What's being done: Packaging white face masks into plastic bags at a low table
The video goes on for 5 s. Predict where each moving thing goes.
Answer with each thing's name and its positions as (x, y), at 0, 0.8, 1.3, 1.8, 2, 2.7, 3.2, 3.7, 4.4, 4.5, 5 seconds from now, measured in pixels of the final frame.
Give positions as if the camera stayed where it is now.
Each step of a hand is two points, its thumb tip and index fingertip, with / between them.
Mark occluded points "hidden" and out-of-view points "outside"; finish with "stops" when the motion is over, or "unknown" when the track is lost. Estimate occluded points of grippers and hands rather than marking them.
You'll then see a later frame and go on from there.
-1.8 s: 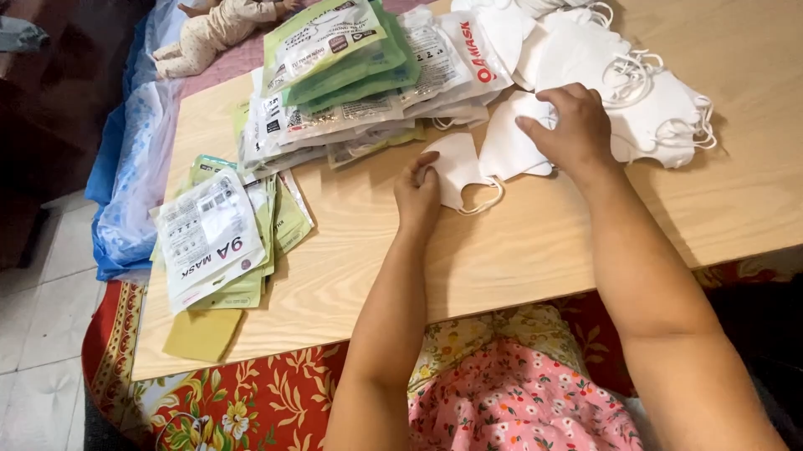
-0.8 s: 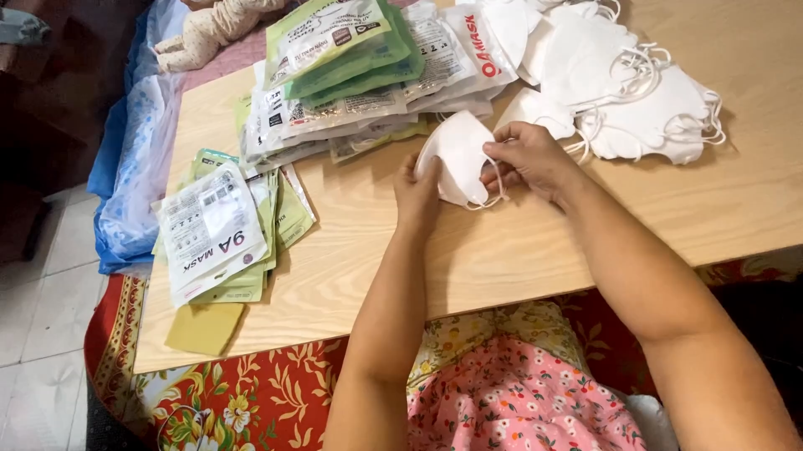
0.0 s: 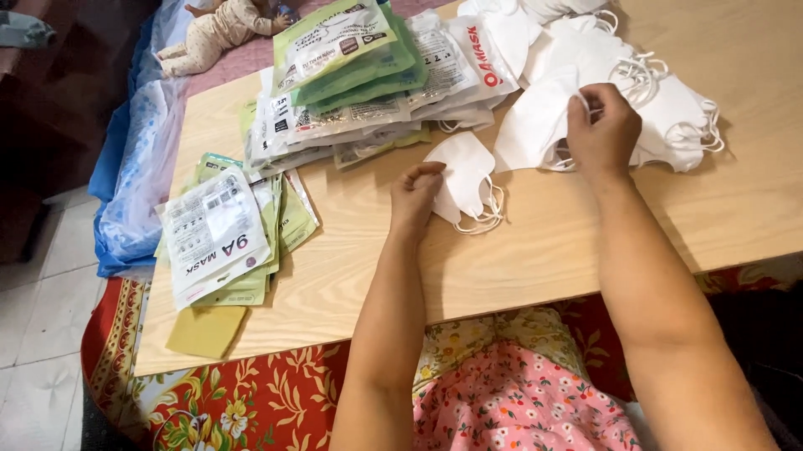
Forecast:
stack of white face masks: (462, 175) (477, 190) (485, 182) (488, 169) (488, 174) (484, 176) (484, 183) (451, 161) (456, 175) (458, 173) (470, 175)
white folded face mask: (537, 123) (492, 178) hidden hidden hidden hidden hidden hidden hidden hidden hidden
white folded face mask: hidden hidden hidden hidden hidden (526, 113) (526, 113) (517, 132) (525, 127) (530, 119) (475, 168)
left hand: (443, 179)/(442, 165) (460, 175)/(450, 185) (446, 165)/(444, 178) (451, 174)/(430, 142) (443, 167)/(431, 142) (433, 172)/(434, 151) (447, 165)/(448, 165) (418, 169)/(411, 147) (430, 174)/(425, 157) (433, 173)/(434, 158) (448, 170)/(432, 147)
right hand: (572, 98)/(580, 93) (497, 152)/(503, 146) (518, 136)/(520, 134) (528, 124)/(531, 127) (523, 130)/(525, 132) (519, 135)/(521, 134) (508, 135)/(512, 138) (519, 154)/(531, 116) (532, 116)/(552, 100) (540, 104)/(557, 87) (503, 128)/(515, 117)

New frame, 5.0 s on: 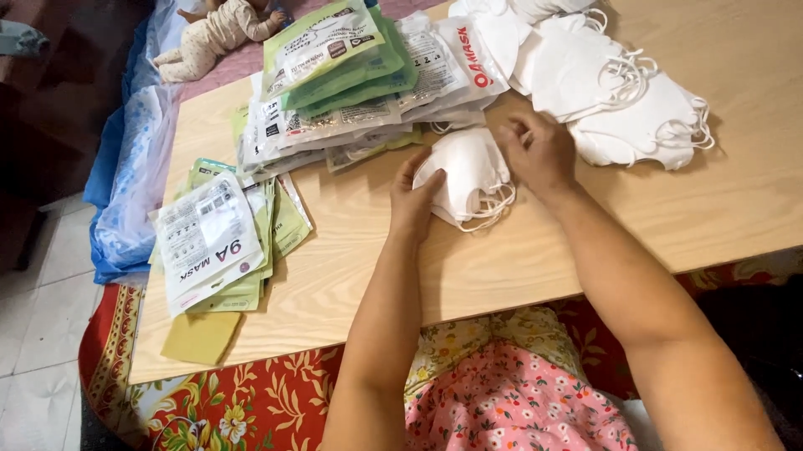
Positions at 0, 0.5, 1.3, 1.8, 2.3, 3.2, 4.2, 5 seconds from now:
white folded face mask: hidden (552, 106) (488, 147) (519, 147) (475, 167) hidden hidden hidden
white folded face mask: hidden hidden (567, 85) (567, 85) (567, 85) (548, 85) (530, 115) (478, 167)
left hand: (443, 171)/(426, 149) (451, 182)/(447, 163) (457, 178)/(451, 177) (439, 177)/(435, 174) (430, 163)/(445, 161) (447, 174)/(448, 162) (447, 179)/(452, 168) (450, 174)/(452, 161)
right hand: (496, 129)/(508, 118) (552, 103)/(553, 98) (467, 147)/(466, 163) (524, 115)/(526, 114) (486, 132)/(499, 132) (539, 105)/(536, 92) (551, 102)/(557, 97) (570, 120)/(570, 106)

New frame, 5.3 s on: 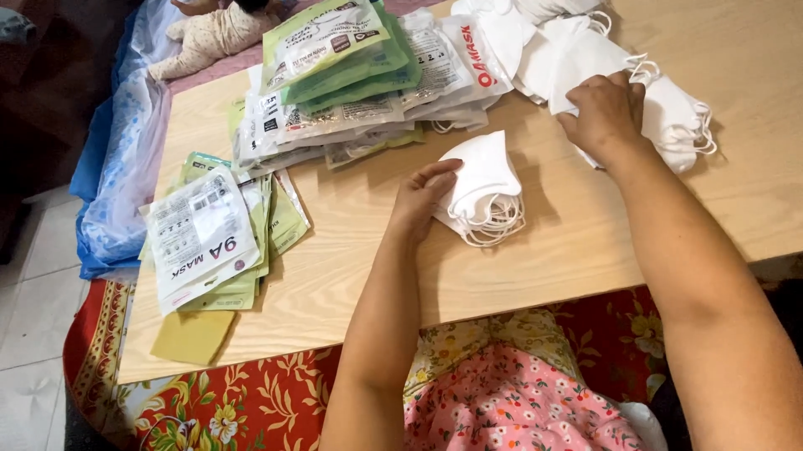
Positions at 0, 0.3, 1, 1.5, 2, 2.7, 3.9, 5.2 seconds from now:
stack of white face masks: (481, 183) (483, 184) (483, 185) (484, 186) (484, 188) (479, 179) (474, 161) (465, 181)
white folded face mask: hidden hidden (573, 65) (548, 114) (554, 116) (481, 166) hidden hidden
left hand: (455, 176)/(458, 165) (456, 175)/(461, 165) (458, 176)/(462, 166) (458, 178)/(462, 167) (459, 179)/(465, 169) (454, 170)/(445, 152) (475, 187)/(445, 173) (447, 160)/(441, 151)
right hand: (556, 116)/(570, 111) (544, 122)/(564, 102) (576, 118)/(561, 103) (537, 100)/(542, 102) (577, 97)/(588, 71) (525, 143)/(526, 116) (480, 194)/(485, 158) (476, 184)/(479, 159)

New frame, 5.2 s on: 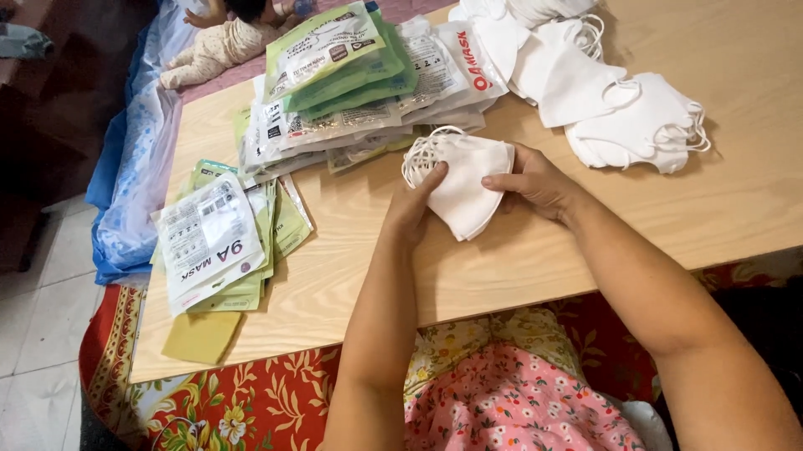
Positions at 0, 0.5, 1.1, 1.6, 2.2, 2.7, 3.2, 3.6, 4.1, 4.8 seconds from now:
stack of white face masks: (467, 182) (448, 180) (452, 185) (451, 183) (452, 185) stops
right hand: (478, 184)/(481, 159) (492, 170)/(477, 150) (491, 172)/(479, 157) (487, 177)/(480, 167) (487, 174)/(482, 170) (482, 180)/(474, 153) (485, 177)/(475, 152) (492, 164)/(479, 157) (487, 171)/(480, 152) (484, 177)/(479, 159)

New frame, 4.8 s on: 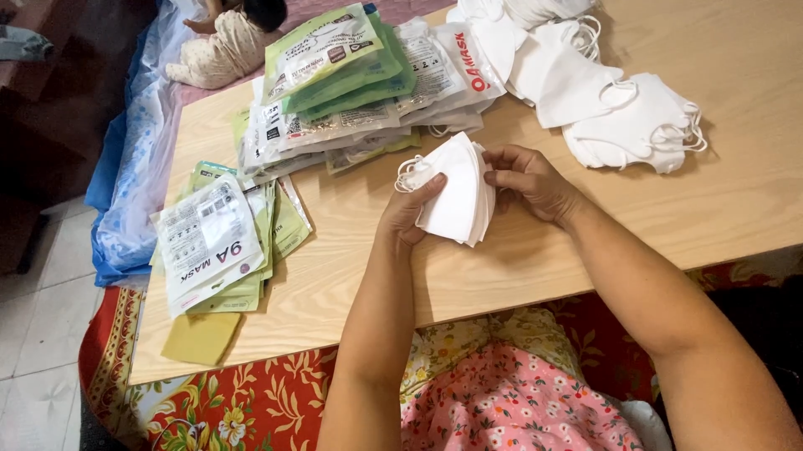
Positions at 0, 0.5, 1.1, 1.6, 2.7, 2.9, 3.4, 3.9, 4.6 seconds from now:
stack of white face masks: (454, 188) (453, 187) (452, 186) (459, 189) (461, 190) (457, 180) (461, 160) (467, 159) (480, 172)
left hand: (452, 174)/(447, 161) (450, 173)/(445, 161) (449, 170)/(447, 161) (454, 173)/(449, 162) (457, 174)/(446, 163) (447, 167)/(428, 154) (475, 183)/(449, 152) (472, 185)/(456, 167) (377, 212)/(364, 194)
right hand: (483, 176)/(477, 159) (483, 176)/(475, 159) (481, 185)/(470, 157) (492, 166)/(478, 158) (487, 161)/(476, 134) (472, 190)/(467, 155) (473, 189)/(484, 142) (477, 188)/(483, 145) (494, 181)/(495, 158)

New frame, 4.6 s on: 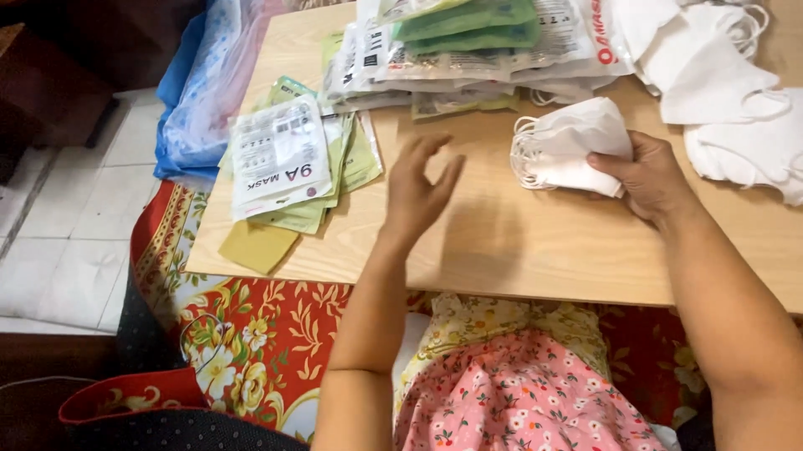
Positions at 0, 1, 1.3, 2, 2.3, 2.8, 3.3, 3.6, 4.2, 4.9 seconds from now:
stack of white face masks: (573, 148) (576, 146) (599, 132) (546, 163) (547, 163) (545, 180) (542, 190) hidden hidden hidden
white 9A MASK plastic bag: (280, 157) (380, 160) (461, 184) (464, 181) (460, 168) (483, 173) (495, 176) (501, 170) (528, 214) (560, 180)
left hand: (462, 160)/(453, 138) (389, 190)/(389, 187) (494, 208)/(498, 199) (507, 185)/(506, 177) (502, 166)/(497, 169) (520, 177)/(515, 174) (525, 184)/(520, 185) (546, 200)/(538, 206) (523, 195)/(494, 127) (498, 171)/(494, 161)
right hand: (588, 160)/(595, 136) (592, 161)/(595, 134) (612, 151)/(618, 122) (558, 182)/(560, 152) (565, 179)/(570, 148) (544, 205)/(546, 179) (532, 207)/(533, 201) (530, 200)/(522, 198) (564, 232)/(552, 222) (585, 190)/(620, 138)

